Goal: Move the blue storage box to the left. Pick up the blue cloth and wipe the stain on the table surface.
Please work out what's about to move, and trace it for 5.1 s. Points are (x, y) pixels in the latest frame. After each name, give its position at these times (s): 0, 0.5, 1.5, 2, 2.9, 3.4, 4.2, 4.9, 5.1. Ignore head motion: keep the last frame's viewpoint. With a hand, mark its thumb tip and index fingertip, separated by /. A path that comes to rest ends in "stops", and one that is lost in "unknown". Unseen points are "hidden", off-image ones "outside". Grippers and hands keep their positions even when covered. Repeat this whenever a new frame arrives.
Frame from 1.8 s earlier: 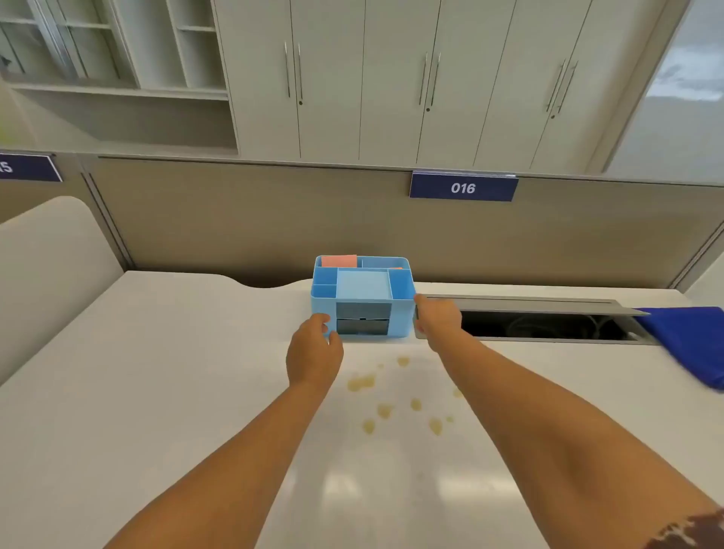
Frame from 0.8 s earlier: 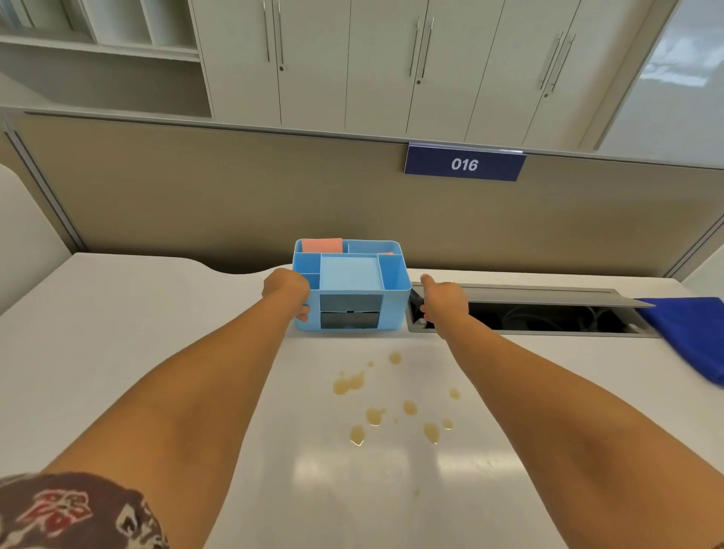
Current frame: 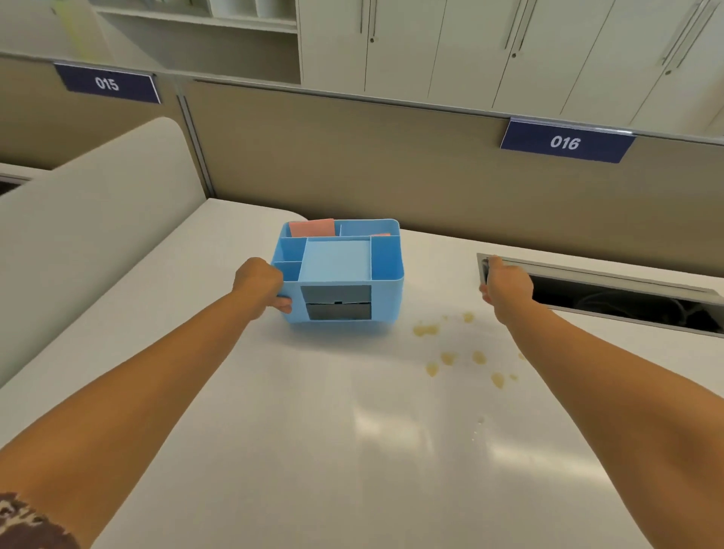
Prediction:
light blue storage box: (338, 272) (251, 328) (217, 346) (216, 334) stops
left hand: (293, 300)/(273, 282) (189, 366)/(181, 362) (136, 379)/(110, 350) (185, 388)/(100, 350) (434, 336)/(433, 309) (555, 356)/(544, 331) outside outside outside
right hand: (497, 258)/(486, 280) (484, 284)/(478, 301) (509, 297)/(499, 312) (497, 305)/(489, 317) (515, 319)/(507, 330) (597, 332)/(591, 336) outside outside outside

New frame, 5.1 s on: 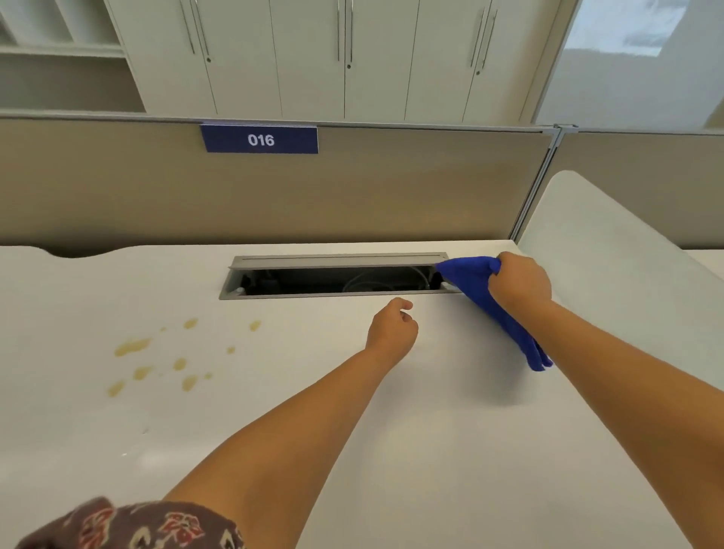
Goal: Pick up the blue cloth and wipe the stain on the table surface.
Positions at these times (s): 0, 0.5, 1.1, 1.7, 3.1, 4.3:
dark blue cloth: (496, 303) (353, 288) (127, 322) (154, 425) (127, 371) (120, 437)
left hand: (408, 321)/(411, 306) (243, 307)/(239, 268) (19, 286)/(28, 286) (33, 453)/(80, 427) outside outside
right hand: (502, 274)/(500, 270) (351, 231)/(342, 231) (162, 282)/(162, 276) (222, 445)/(216, 432) (77, 390)/(70, 359) (48, 462)/(68, 410)

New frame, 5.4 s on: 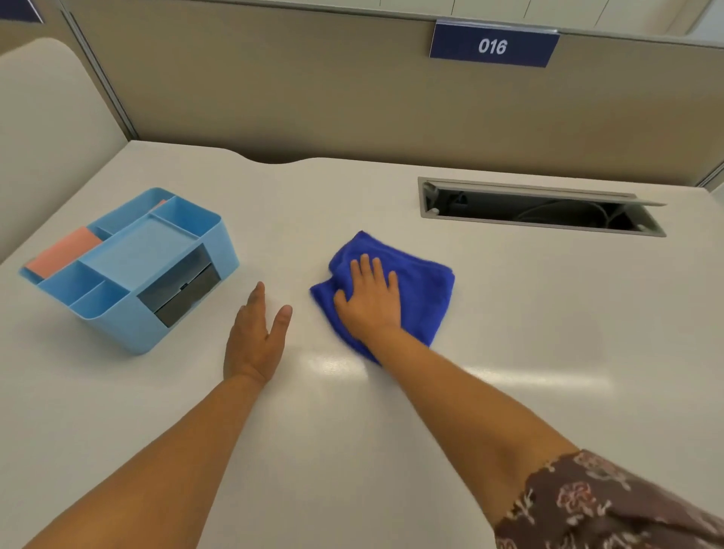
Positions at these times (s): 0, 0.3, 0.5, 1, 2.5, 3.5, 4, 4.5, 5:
dark blue cloth: (387, 297) (528, 328) (478, 378) (462, 305) (388, 234) (358, 346) (446, 455) (442, 352) (430, 309)
left hand: (283, 306)/(260, 281) (285, 307)/(261, 283) (289, 306)/(263, 282) (290, 309)/(264, 284) (294, 301)/(261, 271) (272, 290)/(236, 266) (282, 302)/(246, 275) stops
right hand: (343, 288)/(360, 259) (482, 304)/(501, 280) (427, 356)/(445, 318) (417, 289)/(433, 263) (347, 234)/(358, 209) (330, 382)/(300, 348) (440, 425)/(446, 433) (439, 333)/(425, 310) (405, 311)/(422, 273)

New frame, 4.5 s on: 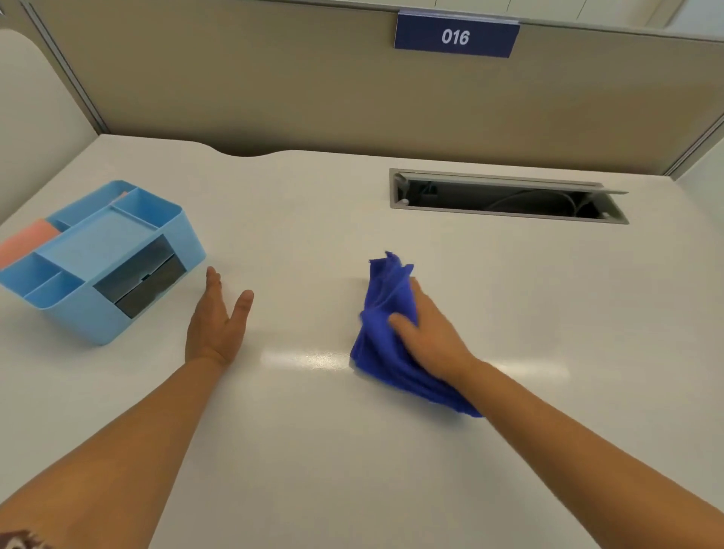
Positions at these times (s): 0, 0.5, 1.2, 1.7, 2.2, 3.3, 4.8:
dark blue cloth: (398, 336) (393, 295) (299, 290) (411, 354) (292, 262) (349, 339) (292, 228)
right hand: (394, 318)/(383, 296) (367, 299)/(386, 262) (270, 300)/(291, 265) (382, 351)/(403, 313) (262, 267)/(286, 238) (317, 342)/(343, 305) (271, 241)/(281, 215)

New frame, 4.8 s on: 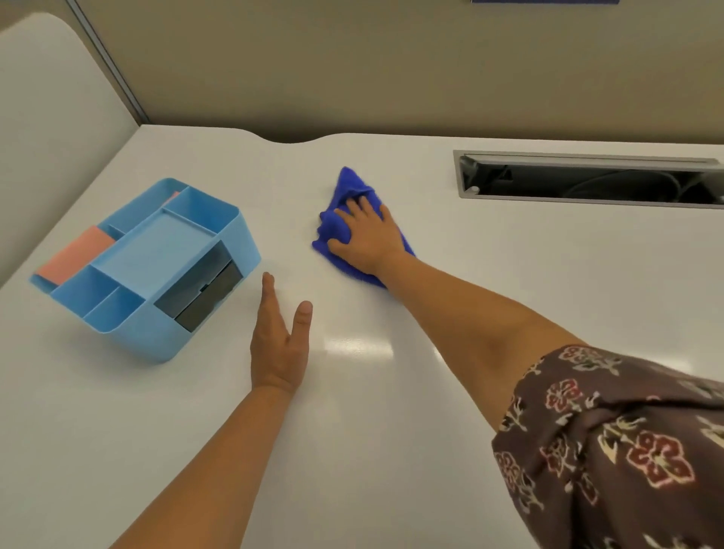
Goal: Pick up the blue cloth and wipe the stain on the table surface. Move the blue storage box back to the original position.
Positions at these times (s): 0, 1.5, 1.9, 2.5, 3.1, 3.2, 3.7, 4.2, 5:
light blue storage box: (153, 267) (153, 267) (153, 267) (151, 272) (240, 220) (275, 195) (390, 147) (405, 147) (405, 147)
dark blue cloth: (356, 226) (539, 379) (527, 364) stops
left hand: (304, 302)/(269, 270) (469, 352)/(449, 311) (428, 314)/(419, 285) (100, 304)/(96, 313) (194, 264)/(202, 252) (225, 233)/(232, 226) (349, 163)/(336, 152) (355, 149)/(349, 146) (359, 147)/(344, 138)
right hand: (330, 241)/(338, 210) (488, 371)/(502, 329) (464, 294)/(462, 277) (252, 205)/(265, 223) (393, 235)/(394, 243) (445, 254)/(446, 245) (501, 345)/(532, 296) (503, 342)/(534, 292) (497, 326)/(520, 281)

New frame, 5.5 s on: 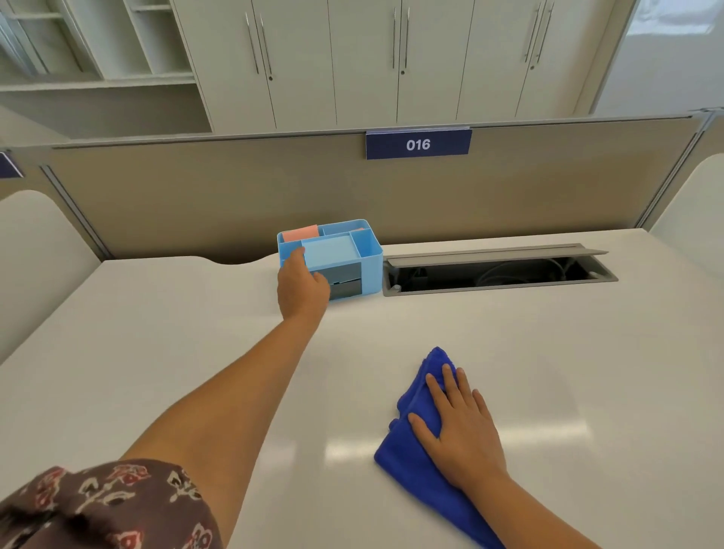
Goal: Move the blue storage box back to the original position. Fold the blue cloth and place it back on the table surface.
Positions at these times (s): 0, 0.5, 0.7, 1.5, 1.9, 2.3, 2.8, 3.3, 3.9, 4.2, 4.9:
dark blue cloth: (432, 445) (432, 445) (432, 445) (432, 445) (432, 445) (432, 445) (432, 445) (444, 435) (482, 459) (472, 460) (479, 445)
left hand: (311, 275)/(299, 248) (363, 363)/(356, 336) (336, 336)/(317, 312) (285, 270)/(284, 274) (283, 266)/(285, 268) (284, 266)/(280, 269) (372, 351)/(369, 340) (411, 451)/(388, 416) (409, 412)/(408, 419) (412, 437)/(401, 425) (455, 355)/(435, 327)
right hand: (416, 411)/(431, 369) (417, 411)/(432, 371) (419, 413)/(433, 371) (382, 263)/(377, 236) (383, 271)/(375, 247) (383, 276)/(378, 238) (416, 342)/(416, 314) (418, 503)/(436, 418) (516, 414)/(524, 431) (504, 420)/(509, 442) (499, 388)/(490, 391)

